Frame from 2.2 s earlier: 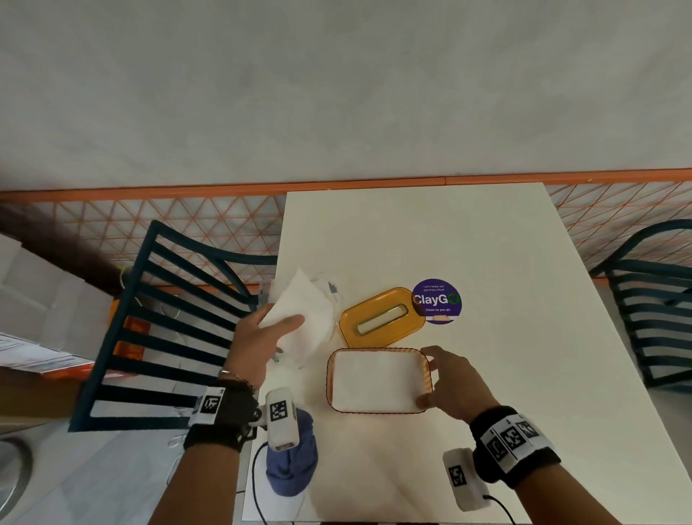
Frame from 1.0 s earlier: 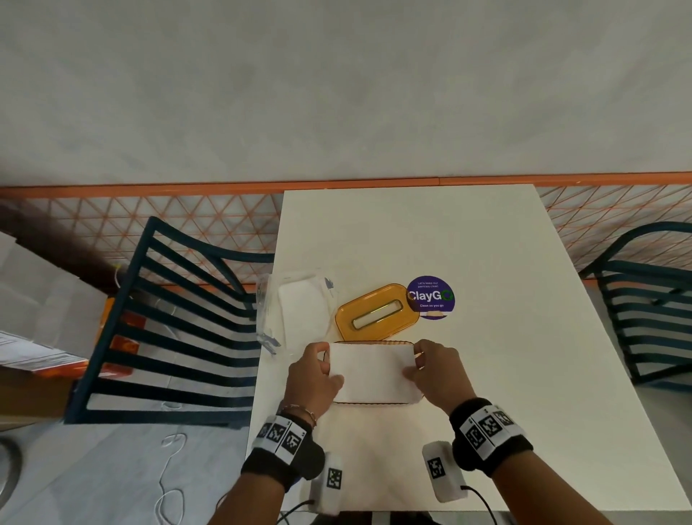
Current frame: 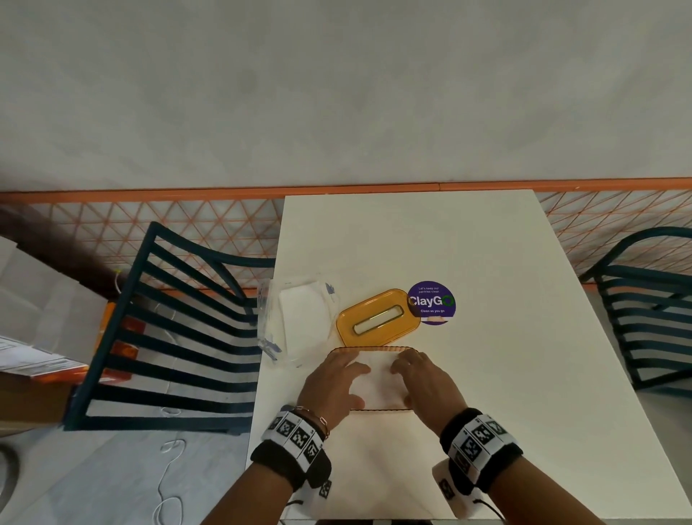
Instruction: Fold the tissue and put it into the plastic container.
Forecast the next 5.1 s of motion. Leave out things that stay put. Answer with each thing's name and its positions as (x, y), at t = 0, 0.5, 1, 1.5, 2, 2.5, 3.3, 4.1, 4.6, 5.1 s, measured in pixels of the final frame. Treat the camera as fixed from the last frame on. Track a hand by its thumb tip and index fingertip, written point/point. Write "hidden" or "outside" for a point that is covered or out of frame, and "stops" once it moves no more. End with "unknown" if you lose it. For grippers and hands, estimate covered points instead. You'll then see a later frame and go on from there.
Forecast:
white tissue: hidden hidden hidden hidden hidden (298, 312) (323, 311) (371, 345) (382, 368) (376, 369)
left hand: (363, 391)/(370, 360) (310, 329)/(288, 319) (306, 342)/(279, 329) (312, 340)/(267, 318) (312, 339)/(281, 329) (306, 339)/(274, 316) (310, 322)/(317, 302) (364, 370)/(354, 345) (372, 384)/(358, 349) (346, 367)/(341, 349)
right hand: (406, 394)/(390, 365) (407, 371)/(404, 350) (414, 378)/(414, 357) (416, 379)/(416, 356) (419, 383)/(419, 358) (419, 384)/(420, 361) (369, 350)/(384, 319) (398, 345)/(390, 336) (391, 382)/(387, 353) (403, 363)/(402, 350)

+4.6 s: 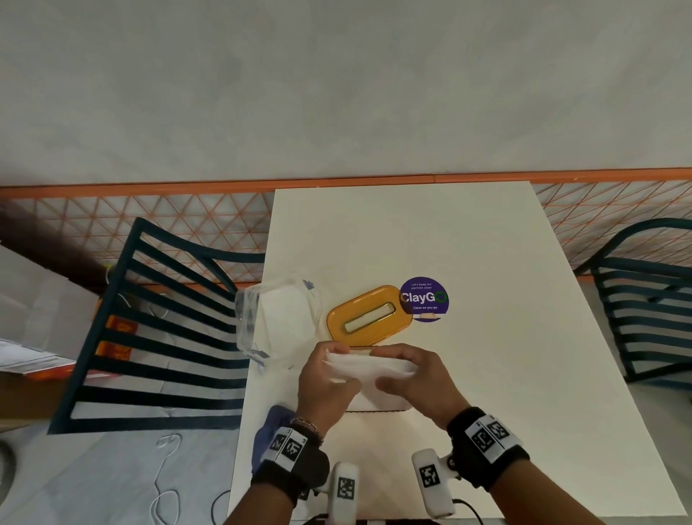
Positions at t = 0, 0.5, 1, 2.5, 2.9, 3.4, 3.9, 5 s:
white tissue: (370, 370) (365, 371) (365, 378) (361, 379) (359, 379) (363, 380) (364, 380) (370, 380)
left hand: (360, 386)/(346, 350) (333, 369)/(328, 351) (330, 373)/(316, 341) (335, 393)/(345, 370) (337, 373)/(337, 370) (353, 364)/(350, 354) (355, 362)/(353, 358) (343, 403)/(355, 372)
right hand: (379, 385)/(376, 355) (392, 365)/(391, 351) (402, 381)/(403, 357) (387, 399)/(375, 368) (375, 407)/(373, 375) (378, 366)/(372, 357) (382, 367)/(374, 361) (396, 374)/(383, 376)

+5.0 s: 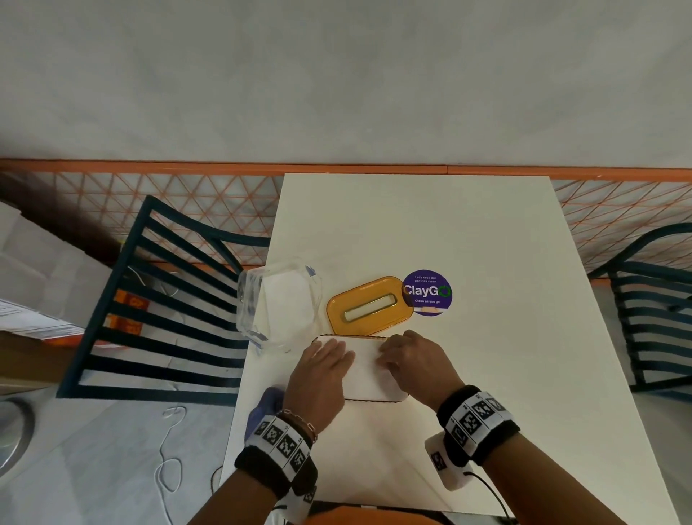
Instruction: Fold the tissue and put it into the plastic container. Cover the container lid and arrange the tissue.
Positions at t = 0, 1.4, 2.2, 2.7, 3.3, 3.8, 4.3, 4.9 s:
yellow slotted lid: (370, 307) (386, 307) (355, 363) (348, 371) (357, 368) stops
left hand: (336, 390)/(350, 360) (379, 414)/(370, 360) (364, 422)/(356, 380) (303, 362)/(298, 357) (333, 371)/(335, 358) (343, 375)/(341, 372) (346, 371)/(349, 369) (348, 364)/(346, 362)
right hand: (390, 365)/(378, 366) (413, 340)/(403, 291) (385, 417)/(378, 337) (377, 421)/(371, 340) (385, 379)/(379, 351) (375, 369)/(378, 368) (368, 371)/(367, 373) (376, 372)/(375, 373)

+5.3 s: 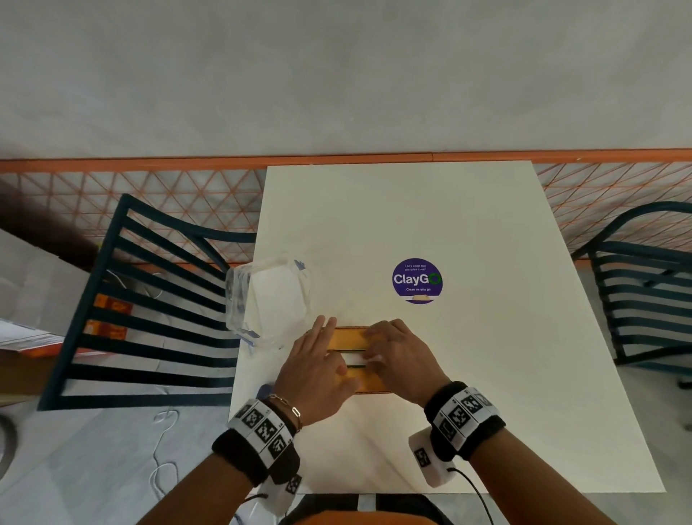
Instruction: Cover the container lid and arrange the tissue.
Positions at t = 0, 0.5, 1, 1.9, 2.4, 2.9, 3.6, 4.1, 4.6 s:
white tissue: (353, 358) (353, 358) (346, 359) (344, 358) (351, 357) (358, 355) (350, 351) (370, 335) (421, 261)
orange plastic container: (353, 363) (353, 363) (353, 363) (353, 363) (353, 363) (353, 363) (353, 363) (370, 348) (417, 302)
yellow slotted lid: (353, 358) (353, 359) (349, 359) (349, 359) (351, 362) (351, 362) (351, 362) (372, 344) (422, 274)
left hand: (359, 379)/(343, 375) (365, 371)/(340, 364) (368, 393)/(350, 360) (363, 387)/(357, 351) (343, 353)/(338, 351) (346, 347)/(344, 340) (305, 334)/(300, 320) (341, 370)/(333, 342) (392, 301)/(391, 285)
right hand: (372, 370)/(367, 366) (366, 365)/(361, 364) (365, 376)/(353, 364) (354, 365)/(352, 356) (360, 354)/(360, 351) (372, 343)/(366, 343) (397, 325)/(388, 316) (430, 360)/(423, 363) (471, 293)/(457, 296)

